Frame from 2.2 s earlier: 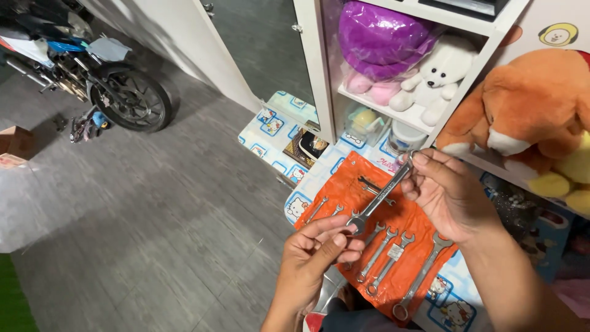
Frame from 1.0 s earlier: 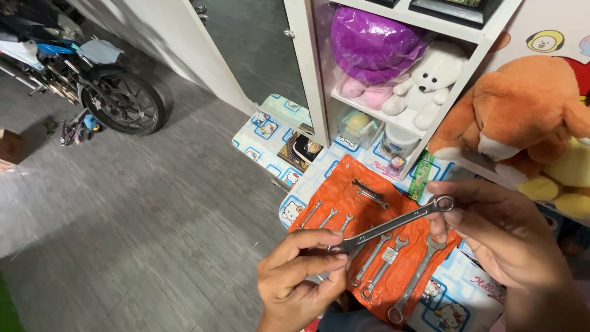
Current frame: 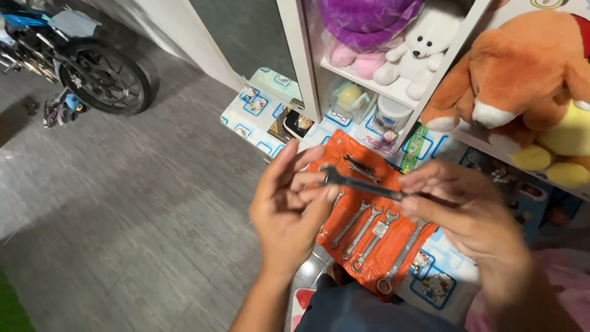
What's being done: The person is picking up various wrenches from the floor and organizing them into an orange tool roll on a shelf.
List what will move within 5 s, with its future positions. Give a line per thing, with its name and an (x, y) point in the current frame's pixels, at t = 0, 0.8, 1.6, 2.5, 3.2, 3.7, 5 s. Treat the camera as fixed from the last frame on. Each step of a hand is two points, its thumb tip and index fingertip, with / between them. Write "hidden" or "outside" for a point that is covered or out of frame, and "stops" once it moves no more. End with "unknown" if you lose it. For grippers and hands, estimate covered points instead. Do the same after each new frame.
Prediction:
medium silver combination wrench: (369, 188) (347, 174) (352, 185) (330, 188) (325, 198) (317, 210) (313, 206)
left hand: (330, 187)/(305, 151) (345, 179)/(344, 176) (325, 240)/(313, 220) (348, 244)/(328, 220) (296, 221)/(292, 225) (297, 220)/(294, 223) (308, 226)/(295, 226)
right hand: (407, 207)/(405, 190) (362, 168)/(359, 156) (374, 176)/(377, 173) (348, 177)/(350, 174) (342, 185)/(344, 184) (336, 200)/(338, 199) (350, 200)/(349, 189)

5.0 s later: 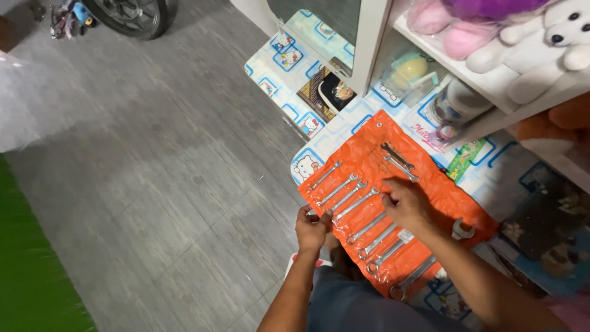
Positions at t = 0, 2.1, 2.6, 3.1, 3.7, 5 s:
left hand: (330, 212)/(314, 207) (309, 192)/(308, 196) (358, 216)/(350, 187) (375, 257)/(376, 219) (385, 240)/(404, 217) (391, 233)/(410, 219)

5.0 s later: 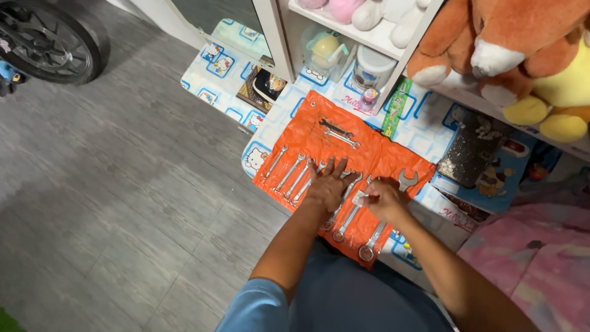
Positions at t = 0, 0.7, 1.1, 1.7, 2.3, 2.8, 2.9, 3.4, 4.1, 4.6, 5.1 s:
left hand: (343, 190)/(358, 173) (321, 221)/(331, 192) (294, 232)/(279, 206) (272, 252)/(243, 224) (192, 256)/(142, 238) (59, 320)/outside (42, 320)/outside outside outside outside outside
right hand: (361, 200)/(367, 196) (405, 204)/(400, 193) (404, 196)/(412, 175) (362, 173)/(364, 149) (186, 192)/(169, 173) (58, 231)/(41, 213) (45, 227)/(28, 208) outside outside outside outside

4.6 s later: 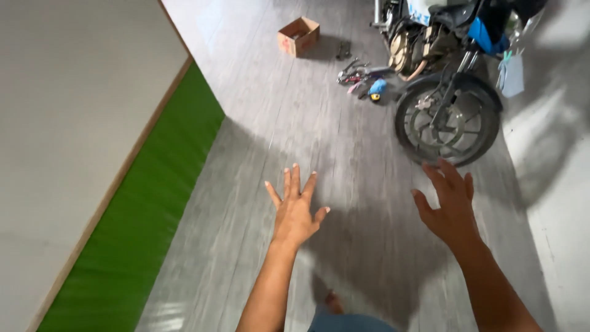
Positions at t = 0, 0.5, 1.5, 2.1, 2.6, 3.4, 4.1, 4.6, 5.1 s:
small white printed label: hidden hidden hidden hidden hidden (339, 66) (339, 66) (345, 61) (350, 56)
left hand: (326, 209)/(312, 172) (336, 121)/(330, 83) (358, 79)/(349, 49) (371, 28)/(363, 3) (366, 16)/outside outside (335, 37)/(331, 40) (343, 49)/(341, 49) (348, 27)/(346, 29)
right hand: (415, 192)/(426, 165) (405, 102)/(413, 74) (424, 53)/(427, 24) (437, 1)/outside outside outside (362, 26)/(361, 26) (356, 32)/(355, 32) (351, 22)/(349, 25)

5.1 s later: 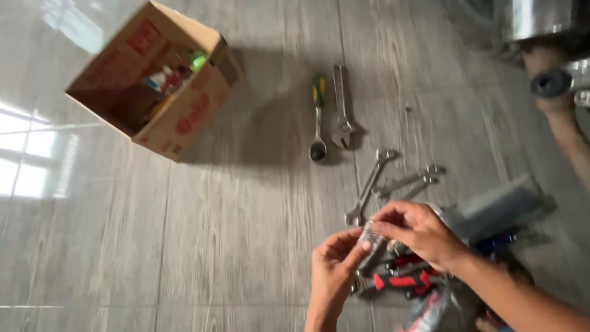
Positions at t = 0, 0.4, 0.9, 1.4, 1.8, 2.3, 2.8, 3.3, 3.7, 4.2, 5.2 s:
large silver combination wrench: (370, 186) (370, 186) (362, 174) (314, 229) (324, 265) (300, 257) (298, 301) (313, 297) (270, 296) (258, 294) (270, 292)
small white printed label: (371, 236) (301, 253) (299, 257) (322, 261) (347, 266) (345, 270) outside (338, 293) (291, 282) (280, 281) (288, 274)
pair of small silver wrenches: (408, 184) (408, 184) (408, 184) (408, 184) (408, 184) (408, 184) (408, 184) (408, 184) (383, 182) (380, 180) (401, 163)
left hand: (367, 247)/(360, 234) (295, 257)/(290, 253) (292, 264)/(294, 256) (314, 261)/(315, 243) (343, 280)/(354, 278) (310, 274)/(315, 253) (213, 324)/(313, 245) (245, 284)/(340, 261) (209, 290)/(286, 243) (210, 283)/(272, 238) (213, 281)/(277, 237)
right hand: (377, 228)/(372, 225) (366, 182)/(352, 175) (364, 177)/(350, 179) (318, 241)/(316, 212) (337, 258)/(330, 245) (353, 266)/(340, 257) outside (328, 308)/(313, 293) (401, 183)/(397, 177) (395, 176)/(393, 169) (416, 167)/(413, 162)

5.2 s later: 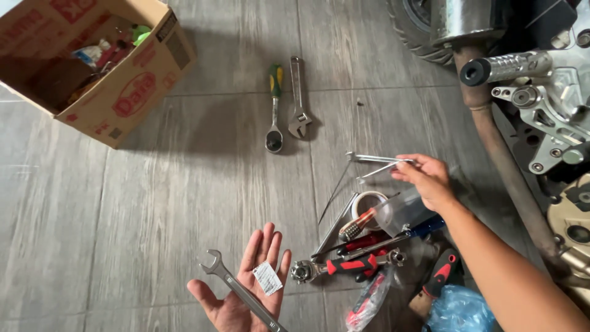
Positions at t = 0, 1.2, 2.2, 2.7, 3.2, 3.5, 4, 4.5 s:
large silver combination wrench: (247, 298) outside hidden hidden hidden hidden hidden hidden
small white printed label: (267, 278) outside hidden hidden hidden hidden hidden hidden
pair of small silver wrenches: (381, 164) (382, 247) hidden hidden hidden hidden hidden hidden
left hand: (187, 282)/(260, 232) outside/(247, 261) unknown
right hand: (401, 164)/(397, 159) (401, 220)/(389, 205) unknown

